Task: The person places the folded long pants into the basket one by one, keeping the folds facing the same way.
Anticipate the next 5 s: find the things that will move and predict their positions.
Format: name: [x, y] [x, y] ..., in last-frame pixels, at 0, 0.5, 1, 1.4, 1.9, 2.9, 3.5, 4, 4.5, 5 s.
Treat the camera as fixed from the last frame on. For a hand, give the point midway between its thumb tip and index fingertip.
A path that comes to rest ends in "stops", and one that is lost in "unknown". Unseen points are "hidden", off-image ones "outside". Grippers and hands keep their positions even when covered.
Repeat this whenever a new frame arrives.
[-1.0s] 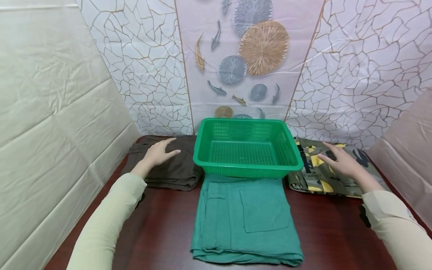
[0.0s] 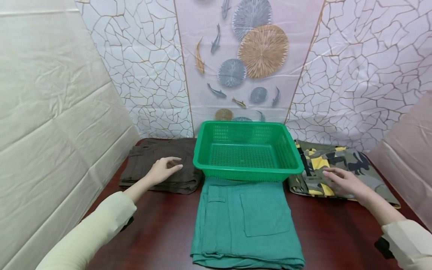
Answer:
left hand: [187, 163] [186, 172] [186, 178] [186, 184] [191, 191] [208, 193] [215, 193] [219, 198] [220, 205] [217, 202]
right hand: [327, 170] [317, 177] [306, 189] [304, 201] [302, 205] [292, 204] [285, 201] [276, 202] [277, 206] [282, 203]

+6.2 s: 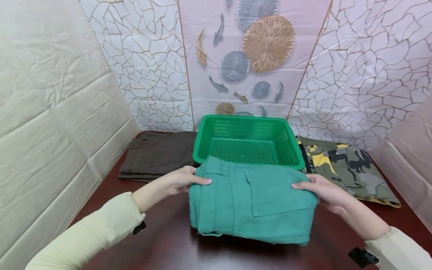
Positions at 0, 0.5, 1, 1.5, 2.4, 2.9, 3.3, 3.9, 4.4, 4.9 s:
folded teal green pants: [252, 199] [255, 173] [256, 149] [254, 136] [249, 139] [247, 143] [245, 147] stops
left hand: [216, 181] [217, 158] [222, 136] [225, 122] [222, 123] [221, 128] [220, 135] [236, 145] [233, 158] [232, 157]
right hand: [293, 183] [298, 160] [292, 138] unknown

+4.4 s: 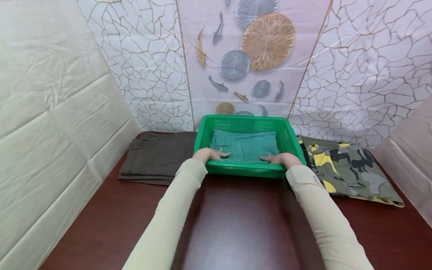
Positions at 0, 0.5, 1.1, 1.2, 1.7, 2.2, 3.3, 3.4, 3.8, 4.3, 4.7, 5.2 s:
folded dark brown pants: [161, 157] [161, 157] [161, 157] [161, 157] [161, 157] [161, 157] [161, 159] [161, 160] [159, 165] [154, 175] [153, 185] [154, 192]
left hand: [233, 157] [233, 157] [233, 141] [230, 138] [207, 127] [191, 134] [183, 158] unknown
right hand: [264, 161] [263, 159] [278, 142] [285, 138] [297, 142] stops

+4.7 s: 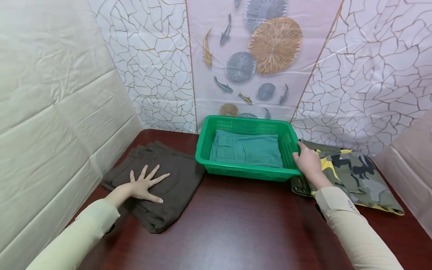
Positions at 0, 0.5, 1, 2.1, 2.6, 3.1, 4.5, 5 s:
folded dark brown pants: [156, 183] [156, 190] [157, 191] [160, 200] [167, 206] [178, 212] [237, 221] [244, 222]
left hand: [172, 186] [171, 191] [151, 172] [151, 188] [158, 194] [168, 199] [223, 210] unknown

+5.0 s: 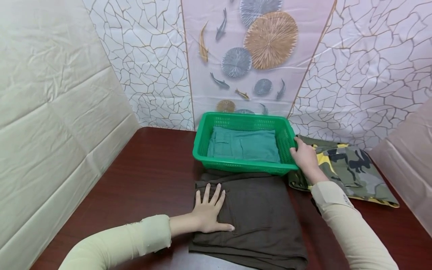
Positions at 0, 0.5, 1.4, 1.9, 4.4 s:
right hand: [298, 142] [301, 143] [311, 176] [306, 195] unknown

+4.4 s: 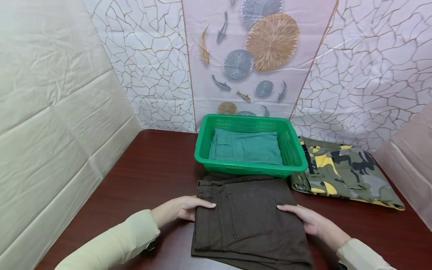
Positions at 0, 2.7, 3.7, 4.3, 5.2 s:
folded dark brown pants: [250, 221] [249, 171] [254, 138] [253, 138] [249, 142]
left hand: [222, 206] [205, 146] [209, 119] [217, 124] [220, 128]

